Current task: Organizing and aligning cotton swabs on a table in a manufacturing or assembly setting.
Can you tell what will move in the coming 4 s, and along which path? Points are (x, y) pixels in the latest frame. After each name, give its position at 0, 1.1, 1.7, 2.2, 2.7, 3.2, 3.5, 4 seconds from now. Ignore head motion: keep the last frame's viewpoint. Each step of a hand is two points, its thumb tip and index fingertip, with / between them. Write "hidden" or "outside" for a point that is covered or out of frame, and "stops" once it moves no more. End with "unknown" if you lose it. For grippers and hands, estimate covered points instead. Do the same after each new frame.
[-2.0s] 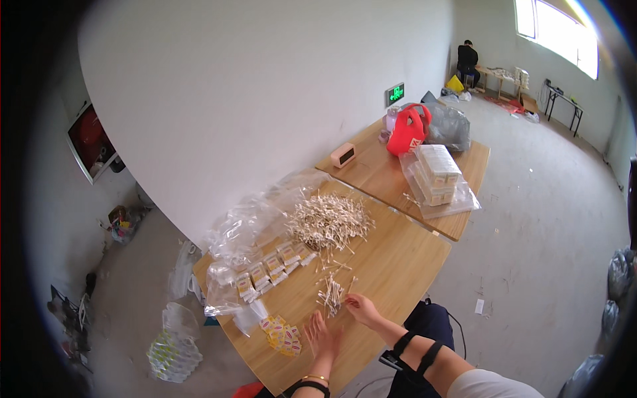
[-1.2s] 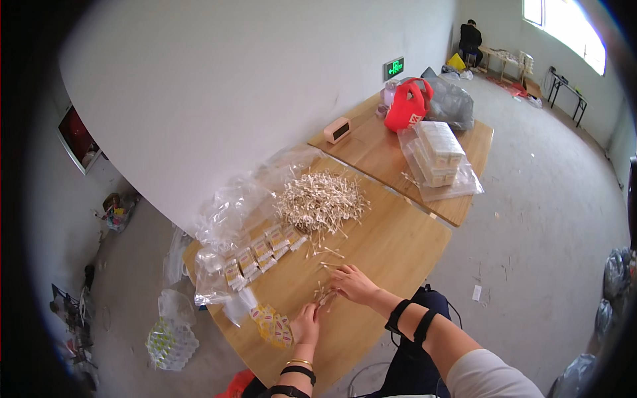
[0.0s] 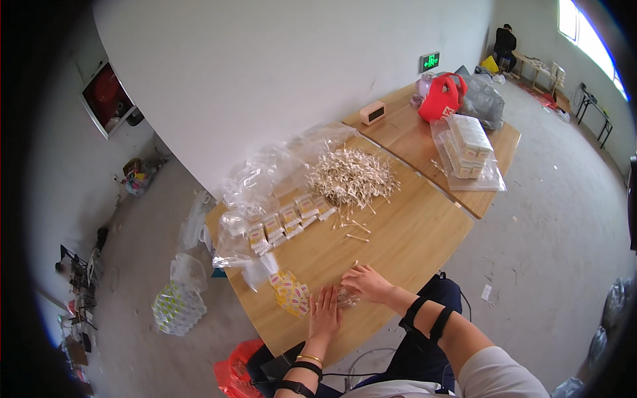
left hand: (340, 310)/(334, 287) (348, 311)/(334, 287) (357, 307)/(334, 282) stops
right hand: (351, 292)/(343, 285) (349, 278)/(348, 273) (355, 274)/(350, 269) (367, 274)/(366, 273) (354, 282)/(351, 279) (365, 293)/(364, 288) (363, 295)/(361, 290) (384, 276)/(383, 273)

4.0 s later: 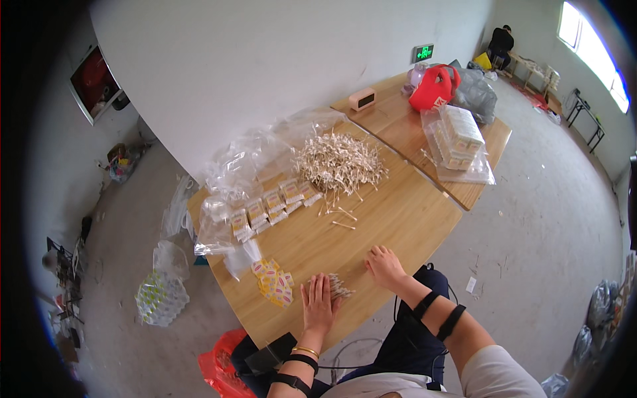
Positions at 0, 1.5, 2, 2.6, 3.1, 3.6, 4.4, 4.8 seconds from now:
small bunch of cotton swabs: (335, 287) (322, 279) (324, 278) (322, 278) (321, 278) (316, 275) (317, 283) (321, 282)
left hand: (340, 299)/(325, 277) (332, 290)/(321, 263) (333, 292)/(318, 266) (336, 296)/(318, 269) (345, 303)/(319, 277) (338, 297)/(314, 271) (327, 304)/(308, 282) (334, 298)/(312, 274)
right hand: (368, 266)/(368, 263) (355, 262)/(353, 252) (353, 262)/(353, 254) (348, 263)/(350, 254) stops

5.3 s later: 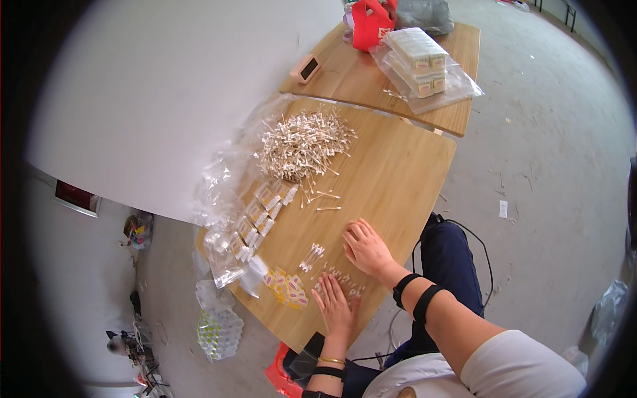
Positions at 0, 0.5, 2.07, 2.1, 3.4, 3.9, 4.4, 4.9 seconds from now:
left hand: (358, 295)/(329, 276) (363, 295)/(330, 278) (369, 294)/(336, 278) (369, 294)/(336, 278) (377, 314)/(349, 295) (355, 297)/(324, 280) (355, 282)/(320, 270) (338, 260)/(305, 249)

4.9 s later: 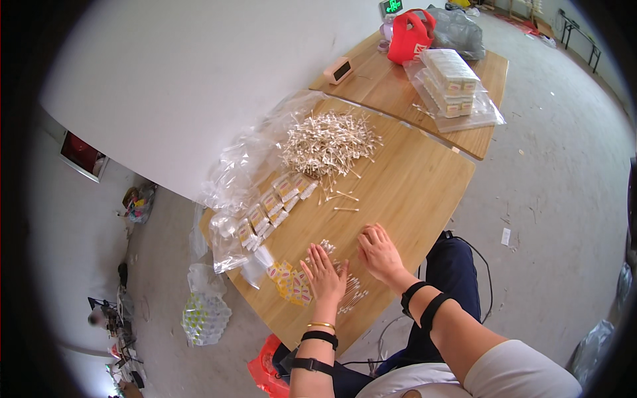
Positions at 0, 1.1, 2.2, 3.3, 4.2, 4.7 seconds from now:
left hand: (347, 261)/(316, 246) (344, 253)/(314, 241) (305, 267)/(289, 254) (329, 284)/(303, 265) unknown
right hand: (361, 248)/(361, 238) (360, 249)/(361, 238) (346, 248)/(340, 235) (358, 256)/(351, 241) (359, 256)/(352, 239) (355, 280)/(347, 261)

